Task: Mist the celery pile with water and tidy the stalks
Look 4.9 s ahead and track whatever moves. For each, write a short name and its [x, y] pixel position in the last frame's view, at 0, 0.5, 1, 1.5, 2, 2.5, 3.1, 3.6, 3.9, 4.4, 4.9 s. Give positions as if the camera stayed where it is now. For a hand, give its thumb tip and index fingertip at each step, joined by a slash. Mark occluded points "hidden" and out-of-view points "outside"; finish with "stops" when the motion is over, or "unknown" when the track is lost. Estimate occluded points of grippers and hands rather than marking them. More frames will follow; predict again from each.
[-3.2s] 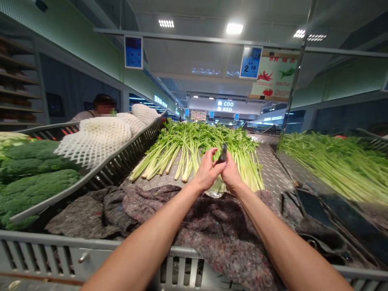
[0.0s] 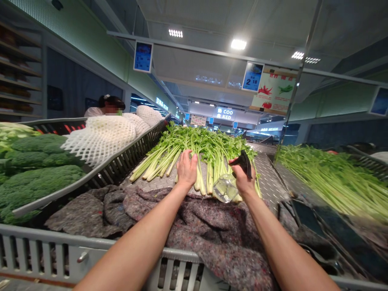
right hand: [234, 165]/[232, 160] [234, 166]/[233, 161] [233, 167]/[233, 162] [234, 167]/[235, 161] [237, 166]/[236, 161] [239, 164]/[238, 161] stops

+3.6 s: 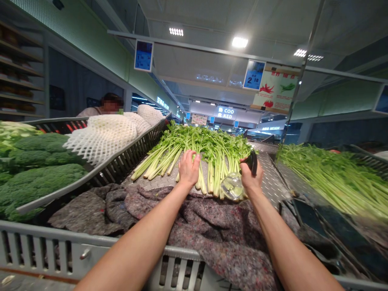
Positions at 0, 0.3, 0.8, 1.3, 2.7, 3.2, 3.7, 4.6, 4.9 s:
clear spray bottle with black trigger head: [239, 179] [238, 179] [238, 179] [238, 179] [233, 168] [214, 177] [215, 177] [209, 178] [209, 178]
left hand: [197, 156]/[197, 154] [197, 156]/[198, 154] [197, 155]/[196, 152] [196, 155]/[195, 152] [191, 151]/[191, 149] [190, 151]/[190, 148] [191, 152]/[190, 149] [183, 150]/[182, 145] [156, 149]/[156, 145]
right hand: [243, 163]/[243, 159] [242, 163]/[242, 160] [242, 164]/[242, 160] [242, 163]/[242, 158] [236, 151]/[235, 148] [216, 161]/[216, 157] [218, 160]/[218, 156] [211, 162]/[210, 156] [212, 162]/[212, 157]

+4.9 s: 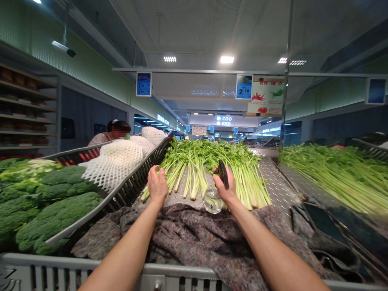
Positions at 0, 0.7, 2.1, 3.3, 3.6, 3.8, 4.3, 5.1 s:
clear spray bottle with black trigger head: [215, 192] [201, 189] [202, 190] [206, 188] [207, 188] [207, 189] [209, 188] [211, 187]
left hand: [163, 169]/[162, 165] [166, 167]/[168, 160] [168, 168]/[167, 161] [171, 169]/[170, 163] stops
right hand: [216, 176]/[215, 171] [202, 173]/[202, 169] [203, 172]/[202, 169] [207, 170]/[208, 165] [208, 169]/[207, 169] [207, 169]/[207, 167] [209, 168]/[209, 167] [212, 168]/[212, 166]

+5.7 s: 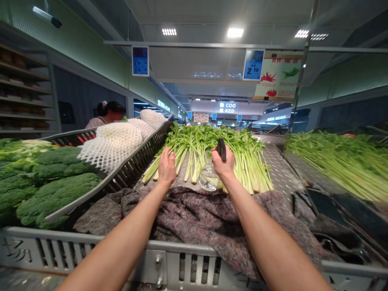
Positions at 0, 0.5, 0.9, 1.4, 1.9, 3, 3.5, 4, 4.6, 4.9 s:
clear spray bottle with black trigger head: [213, 171] [224, 168] [227, 172] [228, 172] [239, 172] [257, 173] [259, 172] [257, 173] [254, 175] [253, 174]
left hand: [172, 153]/[172, 147] [173, 153]/[174, 147] [175, 154]/[175, 148] [175, 155]/[175, 150] [175, 155]/[175, 149] [175, 156]/[175, 152] [176, 155]/[176, 150] [192, 152]/[190, 146] [192, 155]/[190, 148] [194, 155]/[192, 148]
right hand: [214, 151]/[214, 150] [225, 148]/[226, 146] [229, 153]/[228, 152] [230, 153]/[230, 151] [241, 152]/[241, 152] [260, 155]/[261, 153] [266, 152]/[267, 151] unknown

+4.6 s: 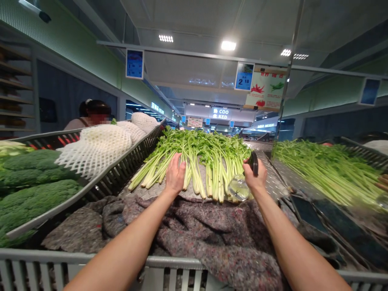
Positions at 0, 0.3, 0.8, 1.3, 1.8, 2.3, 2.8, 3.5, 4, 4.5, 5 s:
clear spray bottle with black trigger head: [243, 182] [243, 181] [244, 180] [241, 182] [236, 182] [235, 183] [235, 184] [235, 184] [233, 184] [233, 185] [227, 189]
right hand: [245, 163]/[246, 161] [246, 162]/[246, 161] [246, 163]/[247, 160] [242, 164]/[242, 161] [236, 163]/[235, 161] [235, 164]/[235, 162] [234, 165]/[235, 162] [235, 165]/[234, 163] [232, 166]/[232, 164] [232, 167]/[232, 164] [224, 170]/[224, 167]

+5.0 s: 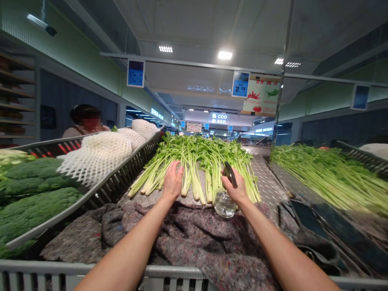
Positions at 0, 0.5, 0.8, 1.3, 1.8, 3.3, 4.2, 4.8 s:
clear spray bottle with black trigger head: [226, 195] [222, 196] [220, 195] [196, 193] [169, 197] [142, 217] [142, 217] hidden
left hand: [181, 167]/[181, 162] [181, 168]/[181, 162] [175, 165]/[174, 158] [150, 165]/[150, 157] [136, 158]/[137, 150] [148, 162]/[141, 151] [210, 205]/[190, 160] [179, 144]/[192, 190]
right hand: [223, 176]/[223, 173] [220, 177]/[220, 175] [216, 174]/[216, 174] [198, 170]/[200, 169] [170, 170]/[173, 169] [178, 185]/[186, 166] [238, 200]/[254, 164] [259, 150]/[247, 185]

